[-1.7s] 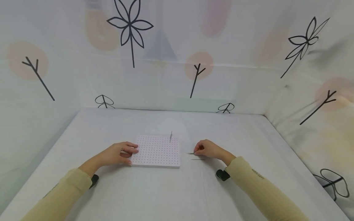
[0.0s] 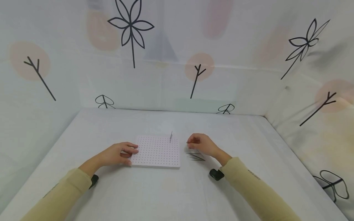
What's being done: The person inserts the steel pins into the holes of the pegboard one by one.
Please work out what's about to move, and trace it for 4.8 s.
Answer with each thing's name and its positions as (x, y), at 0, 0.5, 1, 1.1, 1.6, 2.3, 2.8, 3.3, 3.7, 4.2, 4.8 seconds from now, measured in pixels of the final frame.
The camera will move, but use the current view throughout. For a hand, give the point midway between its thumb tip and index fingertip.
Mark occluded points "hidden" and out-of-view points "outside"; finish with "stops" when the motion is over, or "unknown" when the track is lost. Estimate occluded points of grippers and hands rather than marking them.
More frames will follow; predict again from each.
thin steel pin: (189, 144) (183, 143) (178, 143) (176, 143) (173, 141) stops
right hand: (192, 146) (188, 145) (183, 143) (182, 143) (179, 142) (176, 143) (176, 144) (182, 143) (188, 143) (193, 144) (199, 147)

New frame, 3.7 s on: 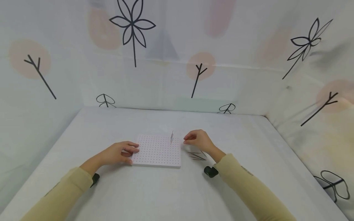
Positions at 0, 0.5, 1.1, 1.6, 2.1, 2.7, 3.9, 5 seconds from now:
thin steel pin: hidden hidden (195, 153) (195, 153) (196, 153) (201, 151) (197, 145) (184, 143)
right hand: (189, 142) (194, 144) (200, 147) (205, 150) (206, 152) (207, 153) (202, 143) (189, 142)

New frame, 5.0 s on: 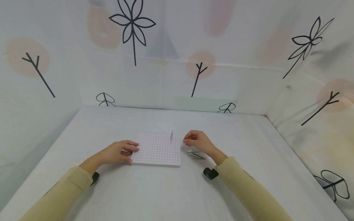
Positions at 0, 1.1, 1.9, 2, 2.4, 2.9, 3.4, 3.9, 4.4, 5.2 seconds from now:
thin steel pin: (184, 142) (173, 142) stops
right hand: (189, 141) (178, 143) (176, 145) (176, 145) (179, 146) (189, 148) (197, 151) (200, 153) (200, 152) (200, 148)

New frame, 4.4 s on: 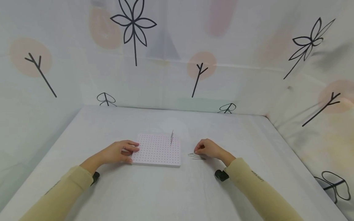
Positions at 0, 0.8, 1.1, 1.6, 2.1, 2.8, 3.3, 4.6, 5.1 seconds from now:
thin steel pin: (194, 153) (195, 147) (196, 146) (193, 145) (190, 144) (183, 143) (177, 144) (173, 143) (172, 144)
right hand: (201, 153) (200, 148) (200, 147) (198, 146) (195, 144) (188, 143) (182, 144) (178, 144) (177, 145)

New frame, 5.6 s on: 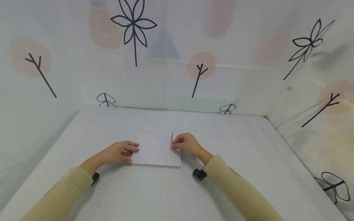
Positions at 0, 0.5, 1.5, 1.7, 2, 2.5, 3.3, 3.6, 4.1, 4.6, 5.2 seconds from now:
thin steel pin: hidden hidden hidden (196, 156) (196, 156) (196, 156) (196, 156) (198, 152) (195, 148) (189, 147) (182, 146)
right hand: (177, 147) (177, 147) (190, 150) (194, 151) (199, 153) (202, 156) (201, 157) (201, 155) (197, 149) (193, 147) (187, 145)

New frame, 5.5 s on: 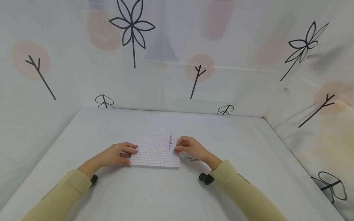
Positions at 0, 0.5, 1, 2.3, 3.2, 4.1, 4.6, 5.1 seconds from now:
right hand: (182, 148) (179, 147) (178, 146) (179, 149) (190, 151) (199, 157) stops

